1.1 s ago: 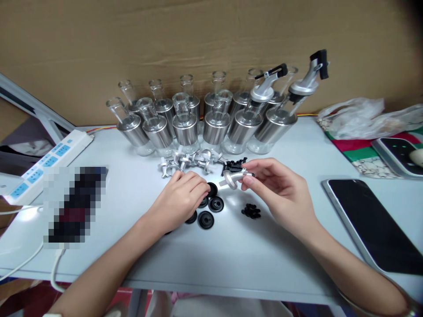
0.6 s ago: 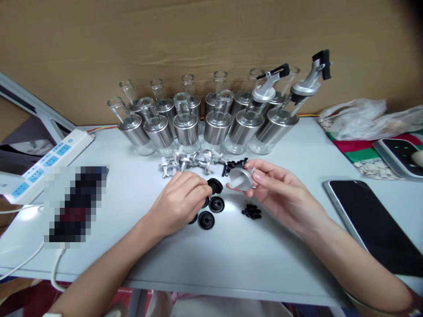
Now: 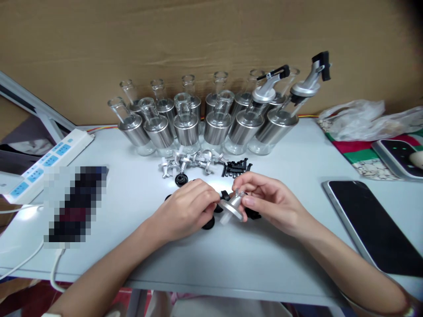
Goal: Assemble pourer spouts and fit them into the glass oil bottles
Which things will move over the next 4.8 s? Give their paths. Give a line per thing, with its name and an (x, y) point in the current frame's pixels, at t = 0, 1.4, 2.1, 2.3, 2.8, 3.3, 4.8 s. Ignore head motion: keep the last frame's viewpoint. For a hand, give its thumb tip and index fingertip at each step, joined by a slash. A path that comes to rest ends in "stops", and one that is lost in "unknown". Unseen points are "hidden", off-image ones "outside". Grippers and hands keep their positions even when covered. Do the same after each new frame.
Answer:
silver pourer spout: (232, 206) (235, 190) (235, 191) (235, 191) (236, 193) (237, 193) (233, 196)
round black rubber stopper: (220, 201) (225, 198) (227, 203) (227, 203) (228, 203) (229, 204) (225, 205)
left hand: (213, 202)/(219, 207) (216, 203)/(221, 202) (216, 207)/(239, 188) (216, 205)/(238, 189) (215, 204)/(235, 191) (217, 205)/(236, 190) (220, 207)/(235, 198)
right hand: (243, 200)/(237, 194) (248, 185)/(245, 180) (243, 185)/(242, 183) (243, 183)/(244, 183) (243, 183)/(244, 183) (245, 183)/(247, 185) (241, 184)/(241, 187)

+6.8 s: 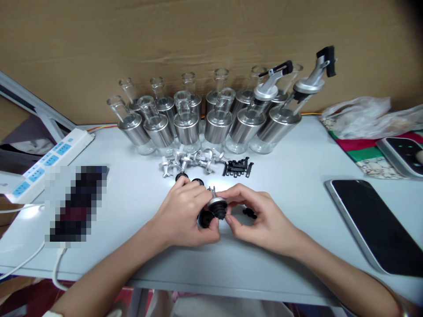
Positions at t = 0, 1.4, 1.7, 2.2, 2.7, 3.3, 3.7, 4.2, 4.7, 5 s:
silver pourer spout: (216, 201) (223, 191) (222, 192) (221, 186) (219, 187) (218, 190) (221, 194) (223, 194) stops
round black rubber stopper: (219, 210) (228, 203) (222, 206) (222, 203) (219, 206) (219, 209) hidden hidden hidden (220, 211)
black plastic spout lever: hidden hidden hidden hidden hidden (248, 171) (244, 172) (244, 175) (230, 183) (232, 183)
left hand: (212, 217)/(205, 215) (223, 210)/(216, 200) (228, 216)/(214, 206) (224, 210)/(228, 192) (225, 213)/(226, 193) (220, 206)/(221, 201) (219, 208)/(225, 206) (226, 214)/(226, 205) (228, 214)/(229, 205) (230, 216)/(232, 195)
right hand: (228, 217)/(217, 202) (232, 208)/(232, 195) (228, 209)/(230, 200) (232, 197)/(228, 197) (229, 200)/(226, 202) (253, 167)/(248, 169) (246, 172)/(243, 172) (245, 177)/(243, 180) (237, 190)/(244, 195) (238, 193)/(244, 196)

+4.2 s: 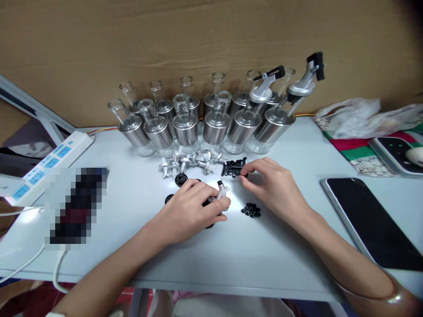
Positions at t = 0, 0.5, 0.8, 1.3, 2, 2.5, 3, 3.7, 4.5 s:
silver pourer spout: (222, 193) (224, 193) (225, 194) (223, 192) (226, 202) (227, 205) (227, 204) (225, 201) (221, 204)
round black rubber stopper: hidden hidden (219, 209) (219, 211) (218, 218) (216, 220) hidden hidden hidden
black plastic spout lever: (243, 175) (228, 182) (230, 182) (229, 183) (236, 194) (236, 200) (234, 200) (232, 196) (231, 200)
left hand: (225, 213)/(225, 204) (227, 213)/(227, 204) (229, 214)/(230, 194) (229, 214)/(226, 201) (230, 222)/(228, 212) (224, 222)/(227, 216) (222, 221)/(225, 217) (226, 223)/(224, 215) (221, 213)/(224, 216)
right hand: (243, 177)/(241, 179) (235, 190)/(242, 193) (236, 192)/(242, 195) (234, 193)/(240, 197) (237, 193)/(231, 193) (235, 201)/(224, 206) (234, 199)/(218, 203) (231, 195)/(218, 203) (230, 211)/(215, 209)

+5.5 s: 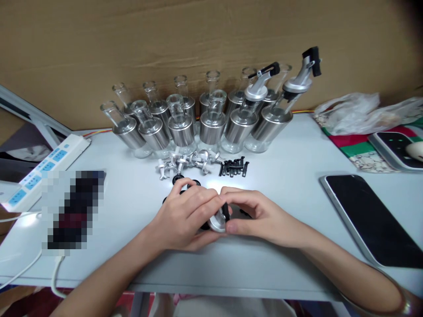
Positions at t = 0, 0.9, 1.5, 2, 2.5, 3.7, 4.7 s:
silver pourer spout: (217, 219) (222, 211) hidden hidden hidden (233, 95) (201, 81)
round black rubber stopper: hidden hidden hidden hidden hidden (231, 109) (199, 98)
black plastic spout lever: (226, 211) (223, 147) (221, 114) (262, 85) hidden (247, 68) (214, 51)
glass oil bottle with steel sleeve: (211, 128) (211, 128) (205, 125) (218, 104) (210, 197) (218, 208) (202, 195)
left hand: (225, 226)/(226, 202) (215, 210)/(229, 199) (196, 195)/(208, 182) (193, 188)/(190, 164) unknown
right hand: (219, 228)/(221, 223) (220, 205)/(226, 221) (211, 111)/(211, 101) (234, 71)/(239, 75) unknown

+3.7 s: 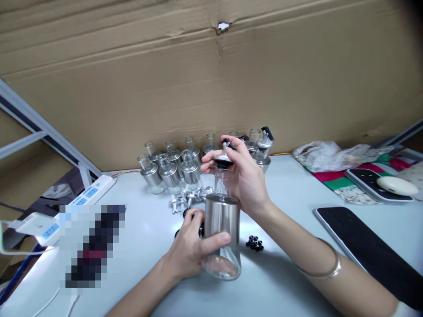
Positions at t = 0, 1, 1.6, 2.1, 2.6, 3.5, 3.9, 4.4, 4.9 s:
silver pourer spout: (223, 157) (206, 152) (208, 160) (209, 164) (204, 157) (219, 145) (215, 149) stops
round black rubber stopper: (223, 164) (206, 160) (208, 167) (210, 172) (206, 165) (219, 154) (215, 157) stops
black plastic spout lever: (228, 145) (211, 142) (210, 151) (211, 155) (205, 148) (223, 139) (218, 142) stops
glass oil bottle with steel sleeve: (222, 229) (211, 218) (213, 224) (213, 227) (211, 216) (214, 169) (212, 173) stops
left hand: (229, 266)/(229, 234) (225, 252)/(219, 221) (229, 260)/(224, 231) (228, 261)/(226, 229) (223, 247)/(220, 217) (197, 208)/(200, 195) (187, 206)/(192, 191) stops
right hand: (225, 148)/(224, 141) (207, 172)/(218, 160) (199, 182)/(214, 162) (202, 182)/(219, 167) (199, 175)/(209, 160) (217, 158)/(222, 155) (214, 162)/(219, 155) (214, 162)/(223, 153) (219, 164)/(213, 161)

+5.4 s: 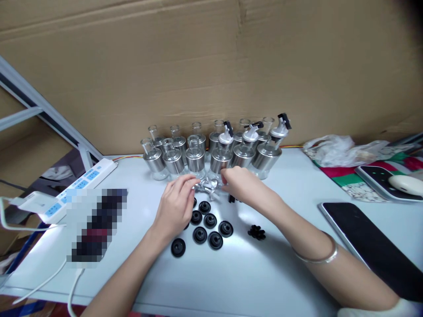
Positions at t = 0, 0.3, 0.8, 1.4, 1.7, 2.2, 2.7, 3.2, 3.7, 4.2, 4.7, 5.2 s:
silver pourer spout: (213, 185) (213, 185) (212, 184) (214, 202) (219, 207) (211, 194) (220, 198) (216, 202) (214, 204) (218, 201) (221, 203) (222, 204)
left hand: (191, 190)/(200, 183) (190, 190)/(199, 184) (193, 194)/(204, 192) (208, 201)/(212, 196) (207, 203)/(213, 200) (207, 200)/(204, 207) (214, 208)/(220, 201) (214, 211)/(221, 202) (211, 211)/(220, 206) (213, 210)/(223, 207) (216, 213)/(226, 209) (216, 216)/(226, 211)
right hand: (227, 185)/(224, 184) (225, 187)/(220, 188) (222, 189)/(218, 189) (221, 198)/(221, 202) (226, 204)/(232, 208) (219, 185)/(221, 192) (220, 185)/(227, 195) (217, 189)/(223, 198) (236, 205)/(238, 213) (246, 219)/(246, 225) (239, 210)/(236, 214) (244, 217)/(239, 220)

